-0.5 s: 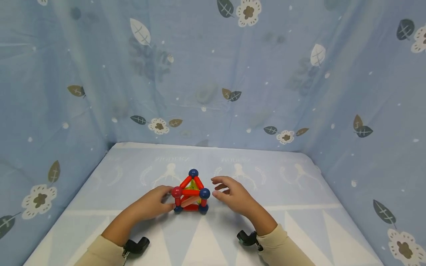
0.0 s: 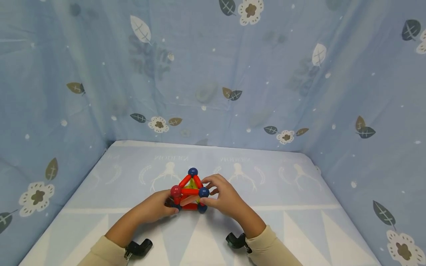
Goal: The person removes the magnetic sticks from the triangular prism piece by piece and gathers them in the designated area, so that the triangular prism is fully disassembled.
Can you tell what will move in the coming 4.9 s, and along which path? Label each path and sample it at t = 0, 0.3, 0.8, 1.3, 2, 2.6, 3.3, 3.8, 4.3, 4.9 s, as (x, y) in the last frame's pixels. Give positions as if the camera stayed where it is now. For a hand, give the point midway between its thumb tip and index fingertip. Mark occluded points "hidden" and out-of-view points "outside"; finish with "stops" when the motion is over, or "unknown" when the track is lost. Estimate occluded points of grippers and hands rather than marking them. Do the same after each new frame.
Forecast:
blue magnetic ball: (204, 192) (203, 193) (203, 194) (205, 193) (207, 189) (215, 184) (231, 180) (239, 180) stops
right hand: (198, 192) (195, 196) (194, 196) (195, 194) (199, 190) (207, 185) (225, 180) (234, 180) (235, 181) (235, 177)

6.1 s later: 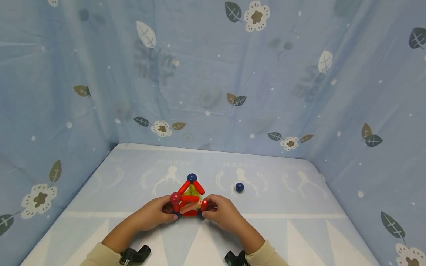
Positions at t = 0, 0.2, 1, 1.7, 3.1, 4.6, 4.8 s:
short red magnetic stick: (204, 205) (204, 206) (230, 192) (264, 186) (261, 191) stops
right hand: (200, 212) (200, 212) (227, 196) (262, 189) (262, 192) (203, 201) (197, 204)

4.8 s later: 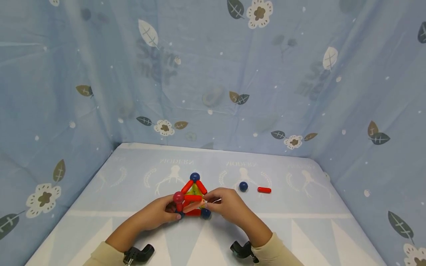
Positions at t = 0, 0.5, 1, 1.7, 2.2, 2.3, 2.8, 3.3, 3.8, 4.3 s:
long peach magnetic stick: (193, 206) (195, 209) (196, 207) (200, 205) (220, 194) (224, 192) (245, 185) (260, 185) (274, 186) (284, 188)
right hand: (200, 204) (198, 208) (200, 209) (205, 205) (224, 194) (228, 193) (249, 186) (264, 184) (278, 186) (288, 188)

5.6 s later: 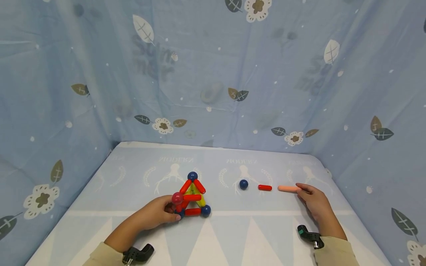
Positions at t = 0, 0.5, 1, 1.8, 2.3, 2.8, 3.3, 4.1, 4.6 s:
right hand: (296, 187) (296, 188) (295, 183) (239, 194) (220, 199) (204, 209) (200, 211) stops

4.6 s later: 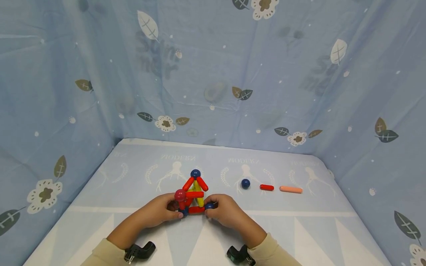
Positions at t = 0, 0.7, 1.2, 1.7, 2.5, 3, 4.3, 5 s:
blue magnetic ball: (210, 207) (215, 200) (230, 183) (237, 176) (234, 184) (233, 185) hidden hidden
right hand: (202, 211) (207, 203) (225, 183) (233, 176) (229, 184) (230, 184) (208, 185) (206, 185)

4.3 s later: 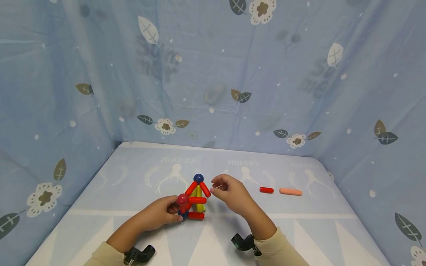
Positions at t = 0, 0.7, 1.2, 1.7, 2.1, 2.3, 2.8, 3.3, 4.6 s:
short red magnetic stick: (205, 190) (208, 186) (207, 189) (221, 184) (238, 182) (245, 184) (257, 190) (267, 194) hidden
right hand: (208, 187) (206, 187) (207, 189) (219, 185) (238, 183) (245, 185) (258, 191) (269, 194) (255, 193)

